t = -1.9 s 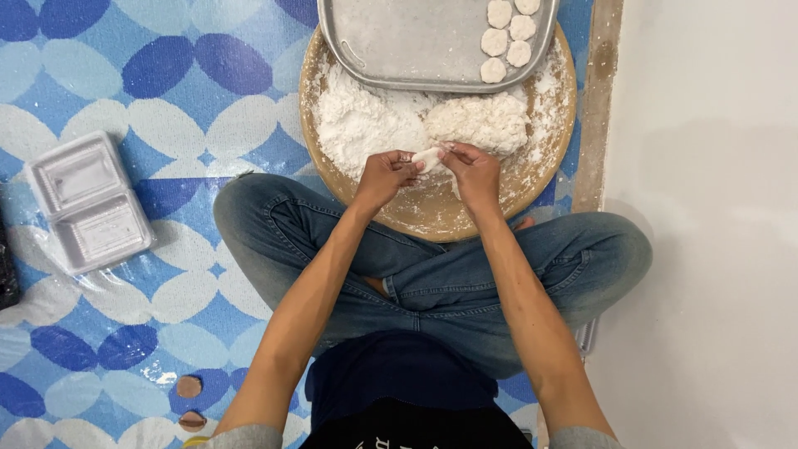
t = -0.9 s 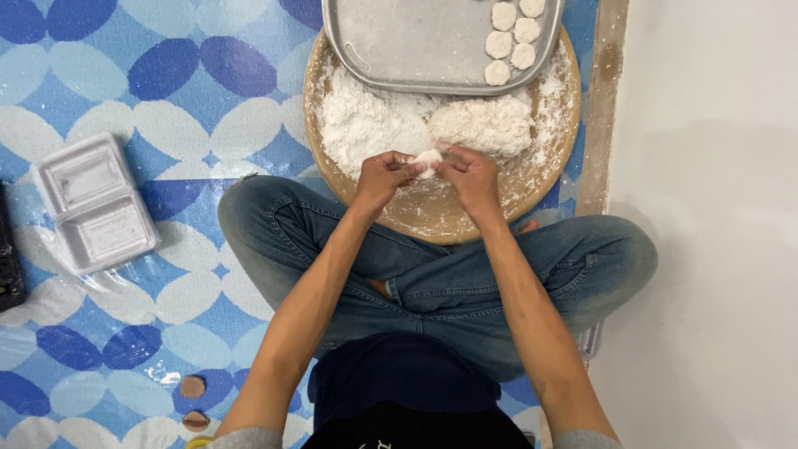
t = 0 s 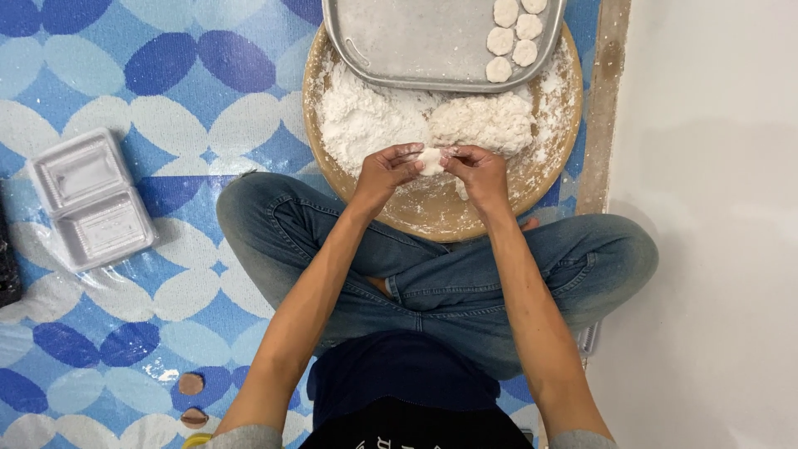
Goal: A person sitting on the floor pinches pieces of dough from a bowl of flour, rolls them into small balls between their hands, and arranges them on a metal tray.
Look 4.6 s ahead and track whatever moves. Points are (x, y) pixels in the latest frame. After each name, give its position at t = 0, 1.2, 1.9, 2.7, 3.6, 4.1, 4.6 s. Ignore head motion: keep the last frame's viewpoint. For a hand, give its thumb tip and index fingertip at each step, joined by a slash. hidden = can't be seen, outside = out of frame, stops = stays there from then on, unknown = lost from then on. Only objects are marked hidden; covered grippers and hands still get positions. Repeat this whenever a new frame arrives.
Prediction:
right hand: (442, 164)/(448, 153) (440, 161)/(446, 151) (435, 162)/(437, 147) (438, 164)/(444, 145) (432, 167)/(439, 135) (433, 162)/(437, 146) (443, 158)/(451, 145)

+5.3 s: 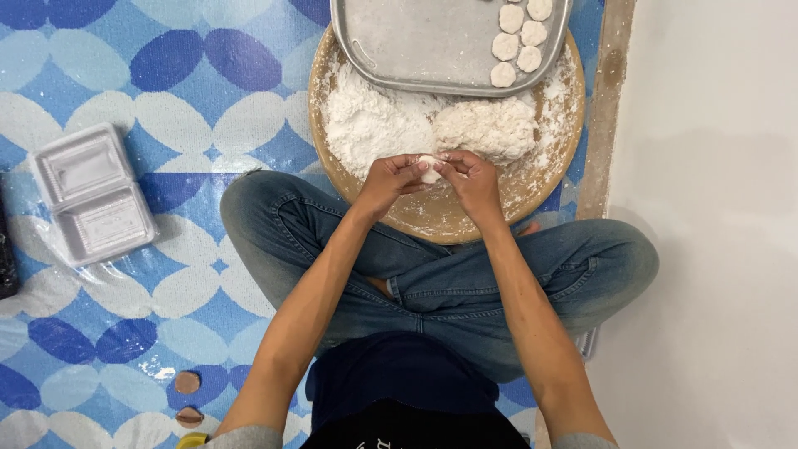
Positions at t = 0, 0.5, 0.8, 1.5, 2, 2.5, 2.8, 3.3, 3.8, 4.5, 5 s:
small round dough disc: (429, 168) (419, 166) (423, 164) (422, 161) (427, 163) (421, 161) (421, 158) (432, 167) (444, 169) (458, 167) (448, 155)
left hand: (425, 170)/(427, 160) (409, 152)/(413, 151) (422, 168)/(420, 150) (428, 178)/(423, 149) (425, 173)/(421, 148) (415, 163)/(420, 152) (413, 157)/(417, 149) (426, 168)/(423, 151) (434, 171)/(431, 159) (436, 158)/(433, 153) (434, 156)/(425, 142)
right hand: (438, 167)/(441, 156) (430, 178)/(432, 160) (437, 165)/(441, 152) (436, 166)/(442, 150) (441, 162)/(442, 157) (430, 164)/(430, 147) (418, 173)/(424, 137) (442, 157)/(447, 147) (450, 165)/(454, 154) (464, 166)/(471, 145) (453, 167)/(459, 142)

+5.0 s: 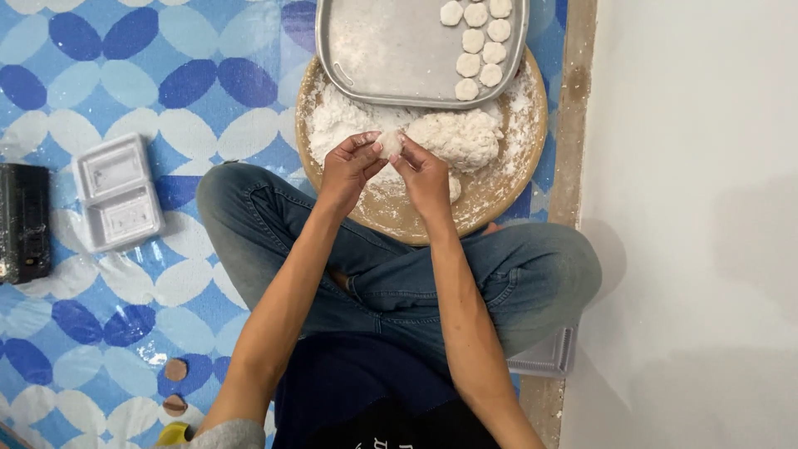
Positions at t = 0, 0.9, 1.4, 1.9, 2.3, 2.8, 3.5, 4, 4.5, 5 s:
small round dough disc: (389, 145) (399, 143) (401, 115) (433, 60) (433, 46) (419, 18) stops
palm-sized lump of dough: (453, 188) (453, 188) (453, 188) (453, 188) (453, 188) (453, 188) (422, 190) (394, 175) (389, 164) (393, 171)
left hand: (379, 147)/(374, 135) (390, 139)/(390, 121) (388, 110)/(391, 99) (433, 84)/(428, 53) (425, 72)/(421, 42) (384, 108)/(384, 111) (377, 165)/(375, 165) (375, 160)/(376, 174) (393, 183)/(391, 148) (385, 176)/(385, 158)
right hand: (396, 157)/(403, 135) (417, 146)/(424, 134) (417, 114)/(427, 105) (446, 64)/(450, 52) (445, 69)/(449, 44) (435, 98)/(434, 100) (422, 199)/(429, 179) (396, 181)/(402, 165) (395, 171)/(406, 150) (406, 170)/(413, 156)

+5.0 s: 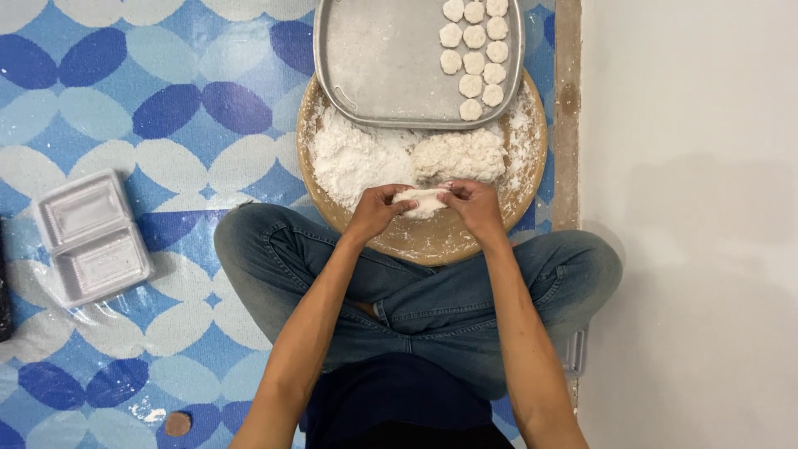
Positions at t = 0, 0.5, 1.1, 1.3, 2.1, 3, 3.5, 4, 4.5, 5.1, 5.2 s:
palm-sized lump of dough: (423, 201) (414, 195) (411, 200) (411, 196) (414, 186) (423, 191) (397, 160) (453, 191) stops
small pinch of dough: hidden hidden hidden hidden hidden hidden (459, 190) (444, 189) (428, 203) (422, 196) (418, 195)
left hand: (416, 207)/(412, 189) (406, 199)/(409, 176) (420, 213)/(416, 186) (415, 202)/(409, 181) (414, 203)/(411, 169) (416, 197)/(415, 185) (383, 168)/(383, 155) (435, 210)/(425, 171) (427, 216)/(428, 204) (419, 201)/(417, 187) (416, 199)/(415, 190)
right hand: (439, 200)/(443, 187) (430, 212)/(445, 161) (425, 214)/(428, 194) (432, 207)/(438, 188) (419, 216)/(443, 159) (438, 198)/(445, 187) (458, 193)/(463, 182) (445, 196)/(477, 151) (428, 216)/(447, 165) (423, 209)/(440, 166) (419, 210)/(430, 172)

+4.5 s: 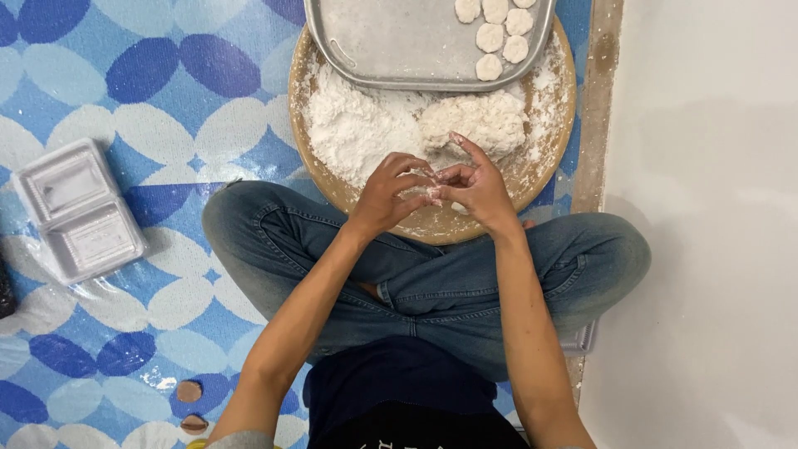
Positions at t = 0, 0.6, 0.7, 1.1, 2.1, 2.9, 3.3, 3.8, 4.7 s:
palm-sized lump of dough: (459, 205) (459, 205) (459, 205) (459, 205) (459, 205) (460, 202) (461, 202) (433, 212) (419, 185)
small pinch of dough: (435, 182) (429, 173) (424, 171) (415, 168) (409, 178) (370, 159) (387, 182) (400, 189) (402, 185)
left hand: (433, 198)/(435, 185) (425, 178)/(423, 161) (422, 176)/(421, 164) (413, 165)/(412, 150) (373, 145)/(428, 158) (382, 152)/(376, 131) (385, 168)/(372, 128) (403, 163)/(404, 152) (430, 196)/(425, 164)
right hand: (435, 195)/(457, 136) (429, 187)/(450, 139) (425, 189)/(438, 147) (428, 185)/(435, 150) (398, 218)/(404, 164) (425, 170)/(459, 133) (467, 203)/(482, 183) (440, 217)/(448, 188) (451, 166)/(439, 156)

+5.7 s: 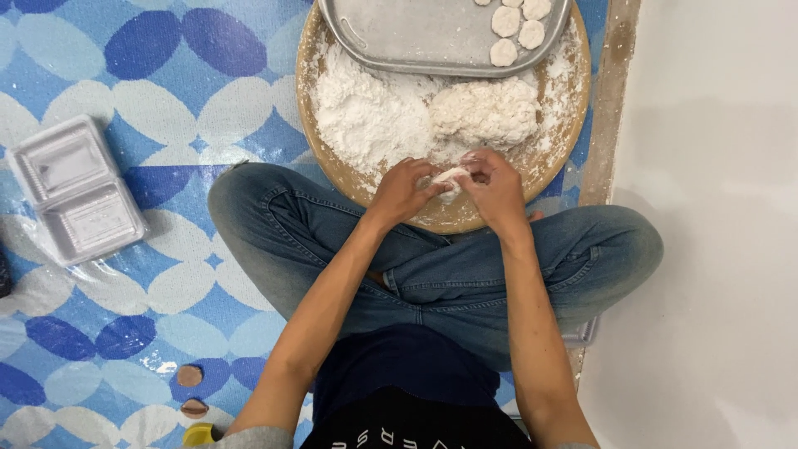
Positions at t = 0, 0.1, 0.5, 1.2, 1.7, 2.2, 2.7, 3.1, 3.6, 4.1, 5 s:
small pinch of dough: hidden hidden hidden hidden (427, 166) (410, 156) (425, 194) hidden hidden hidden hidden
left hand: (447, 189)/(442, 182) (446, 189)/(441, 183) (452, 190)/(450, 183) (461, 206)/(453, 168) (405, 141)/(430, 151) (419, 154)/(421, 142) (424, 176)/(436, 143) (352, 133)/(413, 106) (357, 139)/(440, 123) (347, 134)/(424, 119) (337, 146)/(399, 103)
right hand: (455, 180)/(467, 158) (462, 175)/(480, 152) (489, 157)/(507, 144) (481, 166)/(493, 133) (453, 189)/(450, 138) (455, 185)/(464, 126) (458, 139)/(458, 103) (382, 193)/(390, 129) (389, 171)/(424, 86) (382, 208)/(382, 119) (387, 188)/(409, 106)

